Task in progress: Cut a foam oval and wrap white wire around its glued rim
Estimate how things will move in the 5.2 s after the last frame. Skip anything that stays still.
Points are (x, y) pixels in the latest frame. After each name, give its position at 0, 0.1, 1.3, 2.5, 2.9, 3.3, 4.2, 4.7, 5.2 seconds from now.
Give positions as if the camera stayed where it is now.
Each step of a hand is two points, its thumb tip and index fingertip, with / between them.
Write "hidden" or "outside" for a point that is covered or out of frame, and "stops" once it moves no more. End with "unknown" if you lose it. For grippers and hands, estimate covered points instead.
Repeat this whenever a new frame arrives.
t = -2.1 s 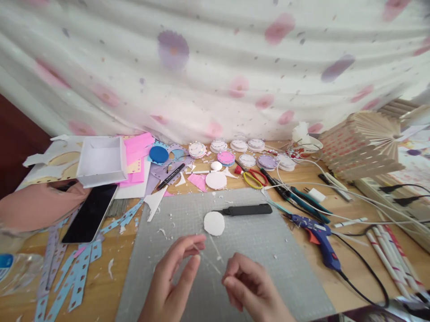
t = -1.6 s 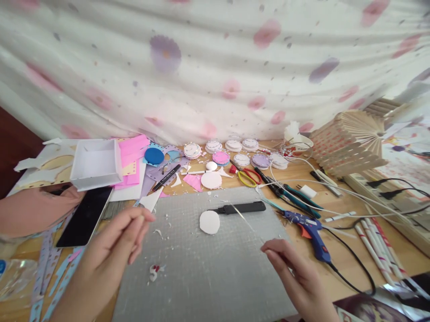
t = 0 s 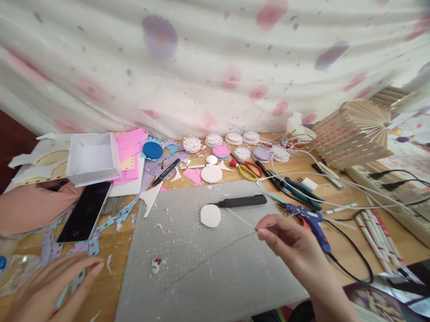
thin white wire: (247, 234) (230, 243) (206, 261) (208, 265) (207, 260) (207, 260) (213, 284) (212, 255) (212, 268)
right hand: (257, 229)/(258, 234) (239, 234)/(242, 240) (211, 260)/(206, 266) (209, 265)/(208, 269) (209, 261)/(207, 266) (208, 261)/(207, 267) (227, 293)/(205, 298) (226, 251)/(215, 261) (211, 262)/(214, 270)

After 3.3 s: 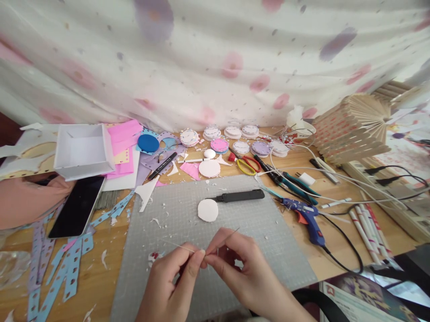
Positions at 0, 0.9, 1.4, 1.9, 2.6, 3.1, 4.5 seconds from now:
thin white wire: (204, 256) (211, 280) (209, 251) (209, 264) (206, 256) (206, 262) (206, 249)
left hand: (203, 250)/(199, 279) (216, 271)/(198, 298) (207, 255)/(210, 252) (208, 265)/(206, 290) (200, 268)/(208, 258) (208, 250)/(198, 269) (190, 277)/(201, 263)
right hand: (205, 256)/(205, 263) (225, 289)/(202, 295) (224, 246)/(213, 257) (208, 259)/(212, 266) (206, 250)/(210, 259) (226, 278)/(215, 278) (207, 244)/(207, 256)

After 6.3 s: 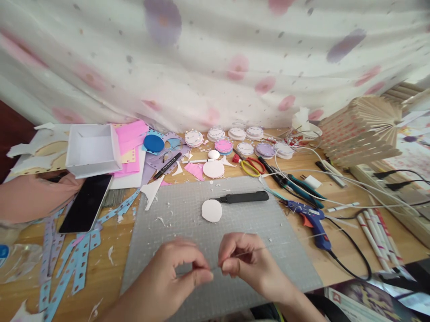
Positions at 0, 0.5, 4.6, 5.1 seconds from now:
thin white wire: (217, 267) (208, 245) (223, 231) (222, 215)
left hand: (214, 273)/(208, 285) (197, 247)/(198, 262) unknown
right hand: (219, 269)/(225, 274) (213, 243)/(211, 237) (230, 222)/(230, 225) (229, 206)/(230, 211)

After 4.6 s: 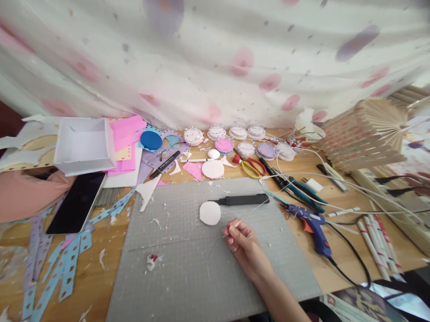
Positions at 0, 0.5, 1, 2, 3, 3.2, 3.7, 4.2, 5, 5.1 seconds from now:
thin white wire: (222, 236) (222, 221) (213, 212) (228, 241) (209, 221) (214, 225) (217, 232) (214, 229) (209, 224) (213, 226)
right hand: (229, 227)/(229, 230) (229, 212)/(230, 216) (224, 201)/(222, 205) (248, 231)/(237, 241) (210, 214)/(211, 217) (222, 215)/(219, 219) (225, 221)/(220, 218) (224, 212)/(222, 212) (218, 209)/(216, 213) (224, 212)/(222, 218)

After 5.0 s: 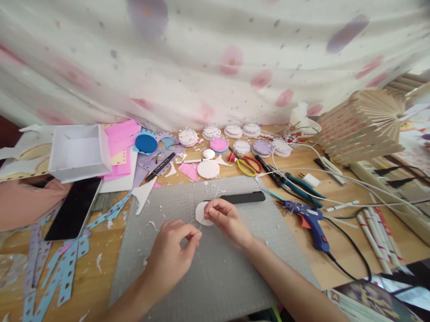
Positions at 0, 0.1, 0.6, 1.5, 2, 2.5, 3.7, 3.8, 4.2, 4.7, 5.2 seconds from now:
thin white wire: (202, 224) (205, 226) (200, 222) (205, 221) (198, 237) (196, 259) (192, 251) (197, 245) (195, 244) (195, 241) (198, 238)
left hand: (197, 232)/(198, 246) (206, 237)/(204, 252) (199, 231)/(197, 245) (201, 237)/(205, 239) (173, 243)/(190, 239) (183, 261)/(192, 253) (181, 250)/(182, 261) (183, 250)/(188, 252) (184, 256)/(193, 244) (184, 244)/(190, 250) (182, 244)/(185, 232)
right hand: (210, 210)/(209, 214) (215, 212)/(214, 218) (207, 211)/(205, 208) (215, 205)/(212, 209) (219, 255)/(200, 244) (205, 259)/(211, 264) (208, 251)/(204, 249) (209, 250)/(209, 251) (202, 240)/(198, 252) (208, 237)/(206, 238) (216, 236)/(209, 239)

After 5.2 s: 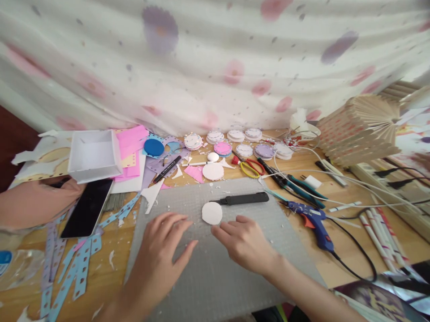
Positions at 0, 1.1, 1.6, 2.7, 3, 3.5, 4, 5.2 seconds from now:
thin white wire: (206, 234) (208, 244) (207, 255) (209, 256) (209, 257) (205, 243) (209, 247) (211, 252)
left hand: (192, 238)/(195, 227) (198, 260)/(198, 257) (198, 263)/(194, 274) (198, 266)/(199, 273) (203, 276)/(199, 279) (186, 252)/(194, 254) (198, 255)/(194, 262) (200, 271)/(193, 282)
right hand: (223, 232)/(217, 235) (222, 240)/(220, 243) (220, 251)/(218, 247) (222, 249)/(219, 246) (221, 247)/(219, 246) (223, 236)/(217, 238) (226, 240)/(222, 237) (226, 241)/(223, 238)

